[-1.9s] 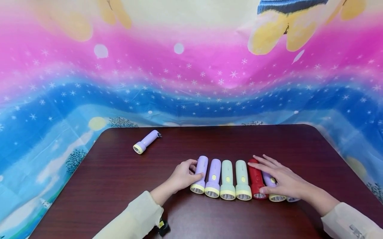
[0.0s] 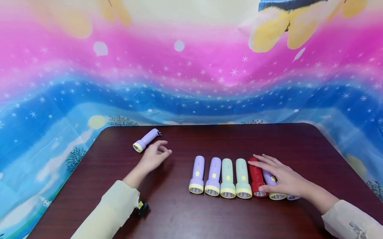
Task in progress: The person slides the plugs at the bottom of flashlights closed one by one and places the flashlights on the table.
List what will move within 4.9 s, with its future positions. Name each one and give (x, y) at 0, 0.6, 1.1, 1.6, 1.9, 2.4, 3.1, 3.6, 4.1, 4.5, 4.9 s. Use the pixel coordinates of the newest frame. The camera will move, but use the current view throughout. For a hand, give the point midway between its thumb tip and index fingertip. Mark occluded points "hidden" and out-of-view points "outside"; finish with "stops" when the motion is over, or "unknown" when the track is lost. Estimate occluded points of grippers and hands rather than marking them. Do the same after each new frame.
purple flashlight with yellow rim: (146, 140) (146, 140) (148, 140) (149, 141) (149, 142) (148, 145) (147, 145) (149, 144) (156, 141) (158, 141) (162, 141)
left hand: (170, 147) (147, 131) (146, 130) (149, 137) (149, 139) (149, 144) (147, 143) (149, 142) (155, 140) (158, 139) (163, 140)

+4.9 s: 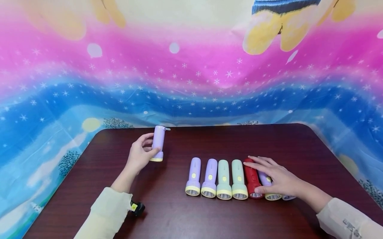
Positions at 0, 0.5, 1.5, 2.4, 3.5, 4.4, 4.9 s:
purple flashlight with yellow rim: (158, 143) (161, 143) (171, 144) (179, 140) (193, 142) (200, 147) (201, 148)
left hand: (158, 142) (162, 141) (172, 141) (180, 138) (193, 140) (201, 145) (203, 146)

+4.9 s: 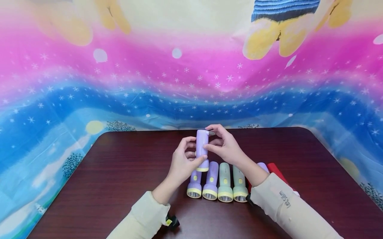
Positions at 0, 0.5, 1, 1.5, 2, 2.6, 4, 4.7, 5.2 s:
purple flashlight with yellow rim: (202, 150) (203, 151) (203, 152) (201, 153) (202, 156) (204, 156) (183, 161) (182, 170) (182, 174)
left hand: (204, 148) (203, 149) (202, 150) (201, 151) (202, 154) (204, 153) (185, 158) (184, 167) (184, 169)
right hand: (206, 138) (207, 140) (207, 141) (205, 143) (203, 145) (205, 144) (188, 149) (189, 160) (189, 163)

